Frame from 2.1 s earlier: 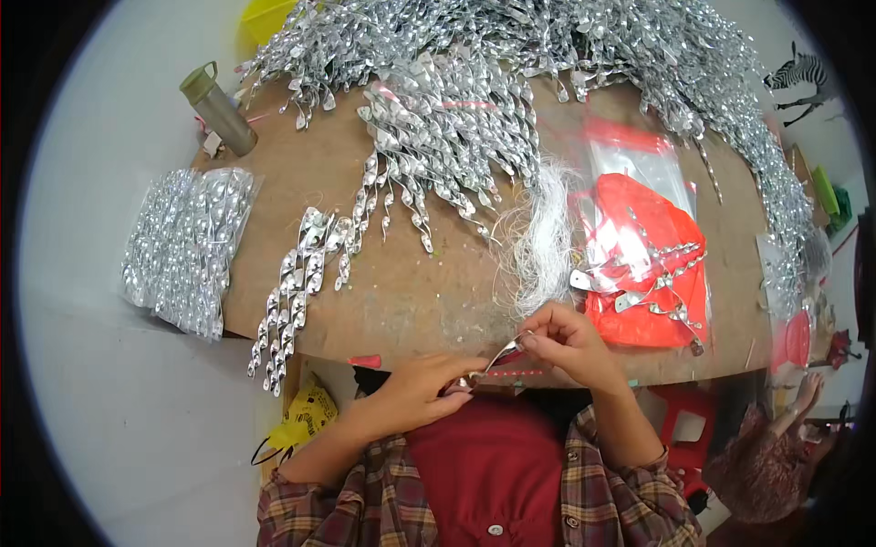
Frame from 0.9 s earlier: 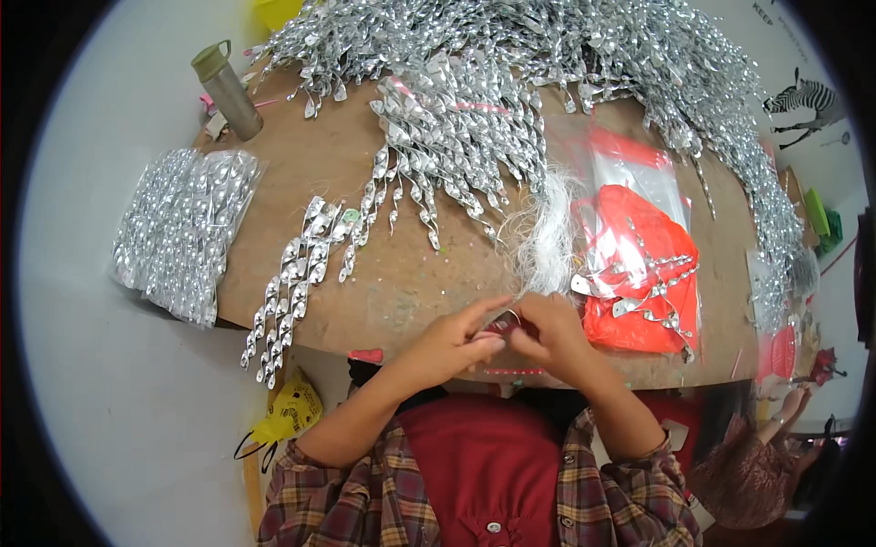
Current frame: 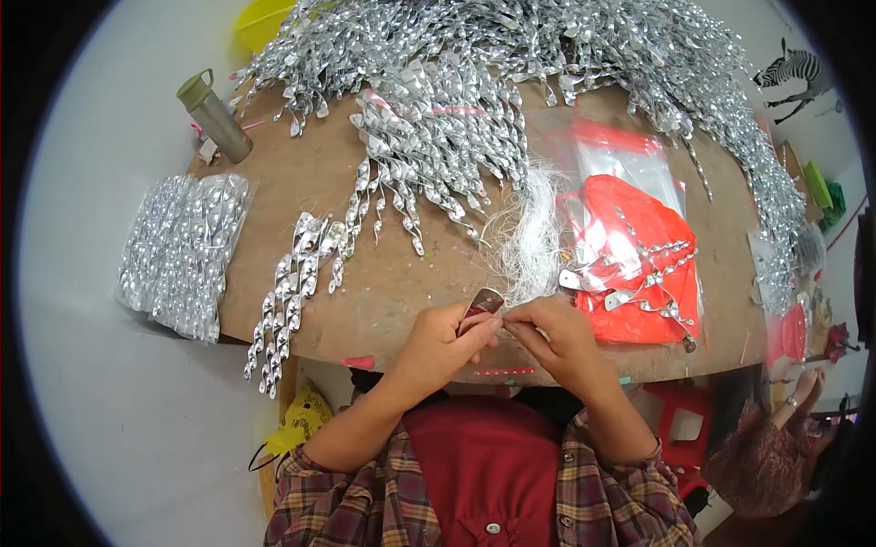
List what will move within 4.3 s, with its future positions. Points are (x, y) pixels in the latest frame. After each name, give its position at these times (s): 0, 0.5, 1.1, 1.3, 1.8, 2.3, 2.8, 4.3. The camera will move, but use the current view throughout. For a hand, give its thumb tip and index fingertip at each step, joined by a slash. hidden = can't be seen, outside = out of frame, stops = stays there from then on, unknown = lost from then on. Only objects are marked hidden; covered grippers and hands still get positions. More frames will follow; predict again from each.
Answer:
thin white string: (502, 317) (518, 330) (520, 315) (520, 311) (497, 312) (522, 312) (523, 304) (509, 301)
left hand: (495, 324)/(496, 329) (495, 335)/(503, 290) (492, 338)/(510, 308) (486, 331)/(506, 319) (481, 319)/(491, 319) (499, 314)/(510, 314) (476, 302)/(512, 287) (485, 322)/(505, 305)
right hand: (517, 323)/(511, 315) (538, 337)/(538, 331) (542, 316)/(540, 312) (538, 314)/(537, 308) (539, 312)/(535, 300) (537, 315)/(537, 310) (537, 311)/(539, 308) (526, 304)/(524, 302)

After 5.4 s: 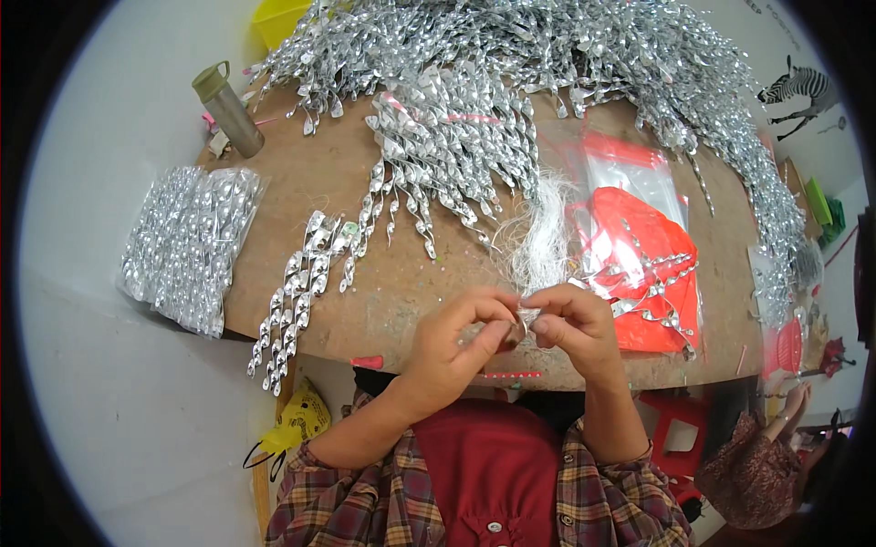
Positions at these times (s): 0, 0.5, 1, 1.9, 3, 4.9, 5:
silver twisted spiral rod: (479, 353) (493, 345) (459, 331) (448, 356) (413, 372) stops
thin white string: (524, 315) (541, 312) (551, 296) (497, 324) (501, 319) stops
left hand: (501, 325)/(506, 322) (526, 331)/(532, 324) (483, 329)/(482, 331) (482, 348)/(493, 322) (486, 327)/(494, 320) (491, 328)/(497, 328) (492, 329)/(496, 328)
right hand: (536, 322)/(528, 308) (552, 298)/(545, 295) (604, 272)/(593, 274) (513, 308)/(506, 307) (510, 319)/(511, 314) stops

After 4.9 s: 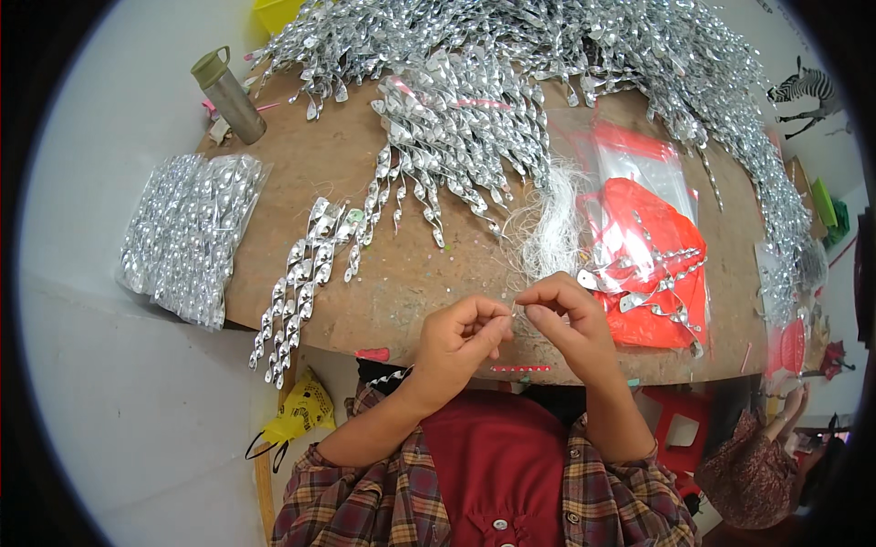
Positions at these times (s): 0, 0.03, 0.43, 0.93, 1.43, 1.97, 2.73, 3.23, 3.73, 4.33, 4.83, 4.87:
silver twisted spiral rod: (419, 366) (419, 367) (421, 363) (420, 372) (436, 374) (435, 372) (438, 375) (425, 369) (275, 304) (269, 278) stops
left hand: (502, 321)/(507, 321) (502, 322)/(506, 321) (497, 325)/(494, 315) (496, 314)/(500, 309) (497, 319)/(500, 316) (493, 309)/(498, 309) (501, 324)/(508, 317) (488, 345)/(501, 318) (326, 258)/(318, 236) (380, 194)/(371, 176) (407, 184)/(404, 169) (408, 187)/(406, 173)
right hand: (530, 313)/(529, 299) (527, 316)/(527, 302) (513, 318)/(517, 313) (520, 316)/(523, 311) (526, 305)/(525, 295) (521, 315)/(520, 308) (548, 288)/(540, 285) (586, 242)/(582, 238) (554, 251)/(545, 245) (544, 274)/(538, 272) (559, 276)/(554, 274) (559, 276)/(553, 273)

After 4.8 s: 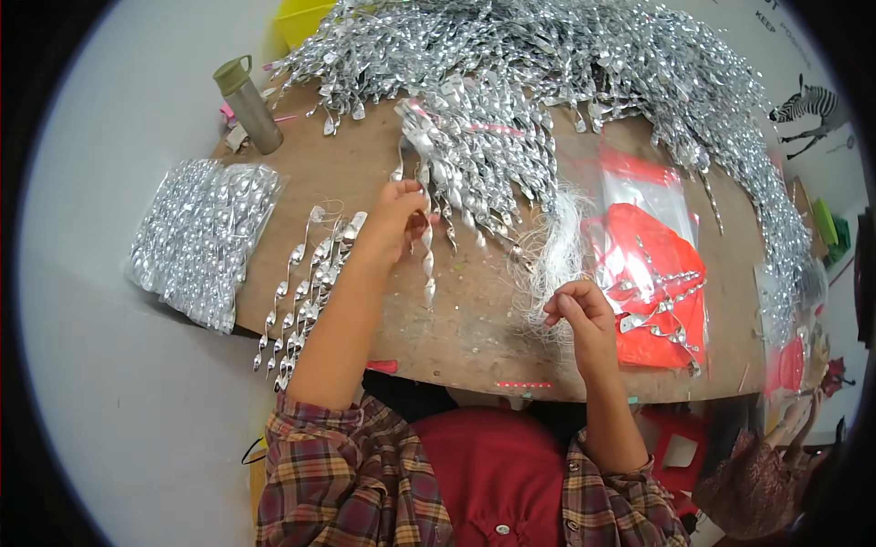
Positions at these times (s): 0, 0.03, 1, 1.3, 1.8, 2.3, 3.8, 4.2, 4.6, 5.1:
silver twisted spiral rod: (396, 219) (391, 225) (436, 349) (442, 352) (454, 349) (469, 355) (468, 354) (468, 356) (476, 353) (467, 356)
thin white string: hidden hidden hidden (523, 326) (505, 362) (529, 330) (520, 338) (517, 340) (524, 333) (541, 326)
left hand: (425, 204)/(421, 189) (425, 208)/(423, 194) (467, 331)/(474, 325) (469, 334)/(477, 325) (482, 338)/(490, 321) (497, 351)/(502, 325) (507, 327)/(512, 330) (503, 329)/(509, 331) (517, 324)/(520, 324) (504, 351)/(525, 324)
right hand: (565, 298)/(560, 296) (565, 298)/(559, 295) (549, 333)/(548, 325) (534, 338)/(534, 337) (521, 364)/(522, 360) (543, 332)/(546, 320) (532, 340)/(527, 329) (529, 342)/(523, 331) (526, 336)/(516, 333) (579, 298)/(571, 300)

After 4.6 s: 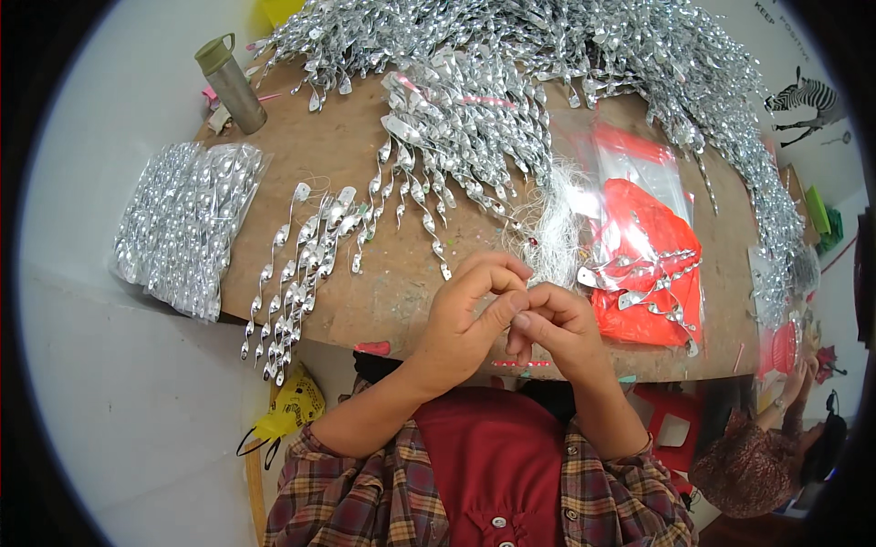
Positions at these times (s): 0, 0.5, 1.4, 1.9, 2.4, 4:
silver twisted spiral rod: (472, 332) (461, 335) (406, 346) (430, 357) (405, 369) (408, 370)
thin white string: (521, 309) (539, 302) (497, 308) (518, 321) (527, 308) (508, 303)
left hand: (514, 299)/(517, 299) (501, 329)/(522, 300) (441, 341)/(458, 317) (493, 358)/(511, 325) (509, 323)/(513, 314) (497, 310)/(500, 309)
right hand: (524, 312)/(512, 310) (577, 272)/(569, 273) (568, 268)/(560, 269) (541, 296)/(534, 296) (554, 293)/(545, 286) (521, 308)/(519, 304)

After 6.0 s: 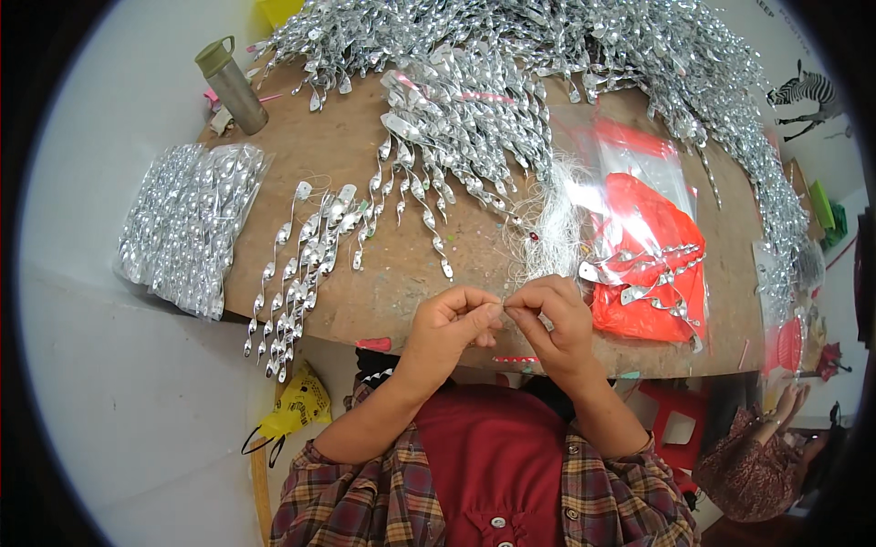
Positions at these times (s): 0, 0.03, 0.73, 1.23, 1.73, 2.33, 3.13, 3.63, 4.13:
silver twisted spiral rod: (404, 369) (404, 369) (406, 371) (406, 369) (410, 370) (452, 362) (259, 290) (259, 268) (259, 268)
left hand: (493, 307)/(496, 305) (492, 307)/(496, 305) (491, 309)/(495, 310) (493, 317)/(497, 312) (499, 323)/(506, 317) (501, 353)/(513, 333) (286, 242)/(276, 222) (409, 138)/(399, 122) (434, 131)/(404, 112)
right hand: (517, 310)/(519, 305) (517, 309)/(518, 304) (516, 315)/(516, 306) (536, 301)/(537, 298) (543, 281)/(536, 281) (638, 237)/(634, 234) (579, 254)/(572, 247) (561, 292)/(558, 286) (595, 299)/(591, 293)

